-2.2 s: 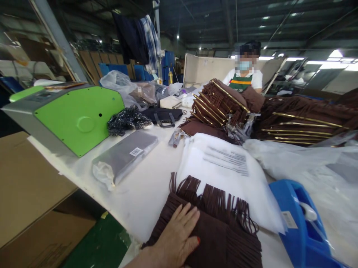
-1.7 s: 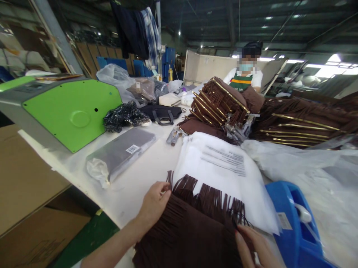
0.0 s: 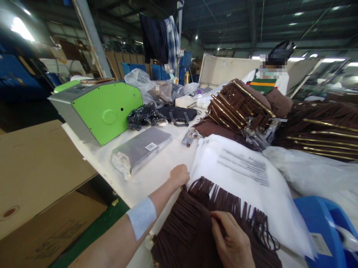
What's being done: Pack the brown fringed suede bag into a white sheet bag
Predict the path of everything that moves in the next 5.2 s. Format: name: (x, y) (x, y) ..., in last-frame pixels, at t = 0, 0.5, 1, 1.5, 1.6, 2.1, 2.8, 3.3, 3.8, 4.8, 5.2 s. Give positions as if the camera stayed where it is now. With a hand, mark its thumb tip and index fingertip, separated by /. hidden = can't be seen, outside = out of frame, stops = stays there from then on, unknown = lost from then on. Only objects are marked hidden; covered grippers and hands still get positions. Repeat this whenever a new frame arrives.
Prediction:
brown fringed suede bag: (206, 235) (207, 240) (216, 242) (215, 245) (214, 244) (214, 244) (213, 246) (215, 240) (217, 239) (213, 225) (215, 228)
right hand: (214, 220)/(210, 216) (224, 238)/(221, 230) (292, 259)/(284, 257) (264, 238)/(257, 239) (258, 237)/(259, 243) (278, 232)/(272, 229) (287, 245)/(274, 243) (266, 225)/(258, 233) (259, 227)/(245, 225) (251, 224)/(232, 220) (261, 227)/(232, 211)

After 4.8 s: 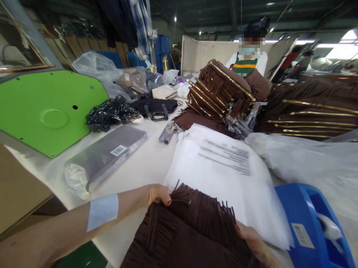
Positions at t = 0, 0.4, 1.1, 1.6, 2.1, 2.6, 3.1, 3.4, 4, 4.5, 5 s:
brown fringed suede bag: (189, 238) (188, 246) outside outside (179, 264) stops
left hand: (168, 206)/(190, 205) (164, 213)/(191, 209) outside outside (190, 197)/(189, 185) (188, 190)/(185, 188) (185, 180)/(189, 181) (189, 189)/(192, 182) (203, 198)/(202, 187) (195, 196)/(202, 191) (192, 182)/(192, 184)
right hand: (232, 227)/(213, 223) (240, 236)/(211, 216) outside outside/(214, 258) (216, 195)/(218, 198) (215, 197)/(216, 198) (204, 194)/(202, 190) (206, 188)/(203, 190) (208, 187)/(207, 190) (207, 187)/(206, 189) (203, 186)/(205, 189)

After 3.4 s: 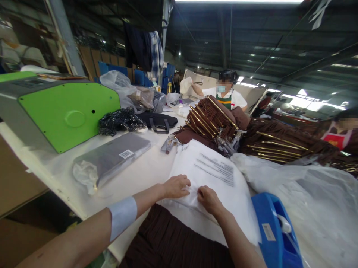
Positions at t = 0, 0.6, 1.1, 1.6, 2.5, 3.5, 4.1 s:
left hand: (187, 194)/(189, 189) (198, 202)/(198, 193) (192, 200)/(197, 196) (189, 188)/(189, 190) (166, 170)/(168, 173) (195, 205)/(188, 200) (171, 183)/(175, 186)
right hand: (200, 195)/(197, 196) (201, 194)/(201, 196) (201, 194)/(200, 195) (198, 191)/(199, 195) (238, 223)/(241, 229) (206, 211)/(217, 215) (225, 215)/(223, 219)

